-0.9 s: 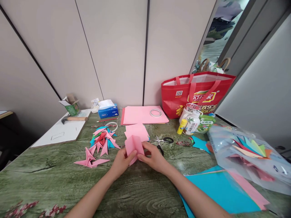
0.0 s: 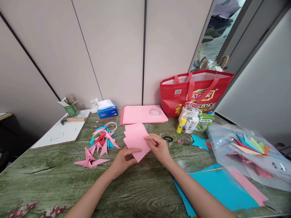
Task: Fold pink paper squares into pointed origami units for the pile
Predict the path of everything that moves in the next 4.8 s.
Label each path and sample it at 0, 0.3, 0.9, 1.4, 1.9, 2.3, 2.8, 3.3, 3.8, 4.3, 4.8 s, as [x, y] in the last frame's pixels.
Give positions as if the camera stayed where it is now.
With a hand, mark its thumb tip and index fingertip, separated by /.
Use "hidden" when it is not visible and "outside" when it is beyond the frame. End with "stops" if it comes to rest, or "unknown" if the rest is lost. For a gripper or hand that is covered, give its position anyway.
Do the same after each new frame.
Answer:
left hand: [138, 160]/[142, 150] [136, 158]/[138, 149] [136, 151]/[125, 133] [135, 149]/[130, 137] [136, 150]/[136, 145] [136, 150]/[137, 146] [136, 151]/[137, 147] [139, 155]/[140, 152] [136, 151]/[136, 146] stops
right hand: [148, 142]/[145, 140] [144, 146]/[140, 142] [139, 154]/[142, 142] [138, 154]/[141, 143] [138, 155]/[140, 151] [139, 154]/[141, 152] [139, 154]/[140, 152] [140, 157]/[141, 149] [138, 154]/[145, 136] [139, 155]/[144, 138] [142, 152]/[141, 141]

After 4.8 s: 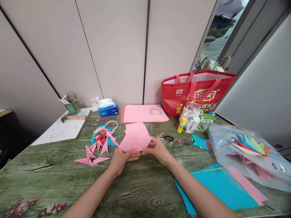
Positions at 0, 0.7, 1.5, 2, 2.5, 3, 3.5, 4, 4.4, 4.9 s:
left hand: [138, 150]/[137, 146] [137, 151]/[138, 145] [131, 145]/[131, 140] [129, 146]/[132, 141] [133, 147]/[133, 140] [136, 149]/[136, 141] [137, 150]/[136, 142] [134, 147]/[135, 141] [138, 151]/[136, 142] [138, 151]/[136, 142]
right hand: [143, 151]/[142, 140] [144, 149]/[143, 144] [144, 144]/[146, 136] [143, 152]/[137, 146] [139, 152]/[139, 149] [142, 146]/[144, 147] [142, 146]/[144, 146] [142, 147]/[139, 144] stops

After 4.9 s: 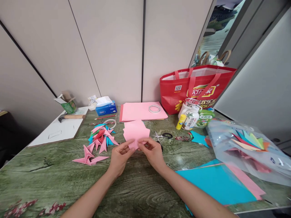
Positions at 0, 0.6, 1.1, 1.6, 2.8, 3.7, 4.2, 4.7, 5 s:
folded pink paper square: [136, 137] [136, 138] [136, 138] [136, 138] [133, 142] [137, 139] stops
left hand: [136, 150]/[134, 140] [135, 149]/[135, 141] [136, 151]/[137, 144] [136, 151]/[136, 143] [130, 144]/[130, 138] [132, 147]/[133, 137] [135, 148]/[133, 136] [135, 150]/[134, 136] [132, 147]/[133, 136]

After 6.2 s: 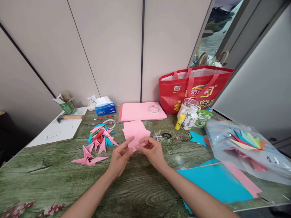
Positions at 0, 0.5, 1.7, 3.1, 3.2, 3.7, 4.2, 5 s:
folded pink paper square: [138, 139] [138, 140] [138, 139] [138, 139] [138, 139] [140, 146] [135, 144] [134, 145]
right hand: [137, 147]/[140, 144] [139, 145]/[146, 135] [139, 143]/[148, 131] [141, 148]/[139, 141] [142, 146]/[139, 141] [145, 139]/[146, 134] [142, 144]/[138, 141] [138, 155]/[137, 147]

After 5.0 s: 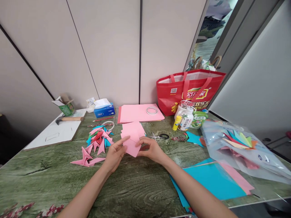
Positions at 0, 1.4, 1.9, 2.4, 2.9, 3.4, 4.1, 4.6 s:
left hand: [129, 146]/[130, 137] [133, 150]/[131, 138] [134, 151]/[132, 138] [133, 150]/[131, 137] [133, 151]/[131, 138] [133, 151]/[132, 140] [132, 149]/[131, 138] [134, 151]/[134, 140]
right hand: [136, 155]/[136, 148] [137, 146]/[139, 145] [137, 146]/[136, 143] [137, 146]/[136, 143] [137, 146]/[136, 143] [136, 148]/[136, 142] [143, 144]/[144, 139] [135, 151]/[137, 144]

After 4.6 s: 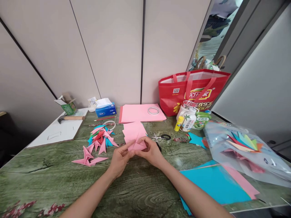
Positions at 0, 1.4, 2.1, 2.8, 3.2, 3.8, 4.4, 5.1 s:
left hand: [135, 152]/[135, 140] [133, 146]/[134, 143] [138, 151]/[139, 152] [129, 145]/[129, 141] [130, 146]/[130, 139] [131, 147]/[131, 139] [132, 148]/[133, 141] [135, 151]/[135, 141]
right hand: [136, 152]/[139, 145] [144, 146]/[139, 141] [143, 143]/[144, 136] [140, 151]/[135, 149] [137, 152]/[135, 152] [136, 153]/[135, 151] [138, 148]/[137, 147] [139, 146]/[139, 143]

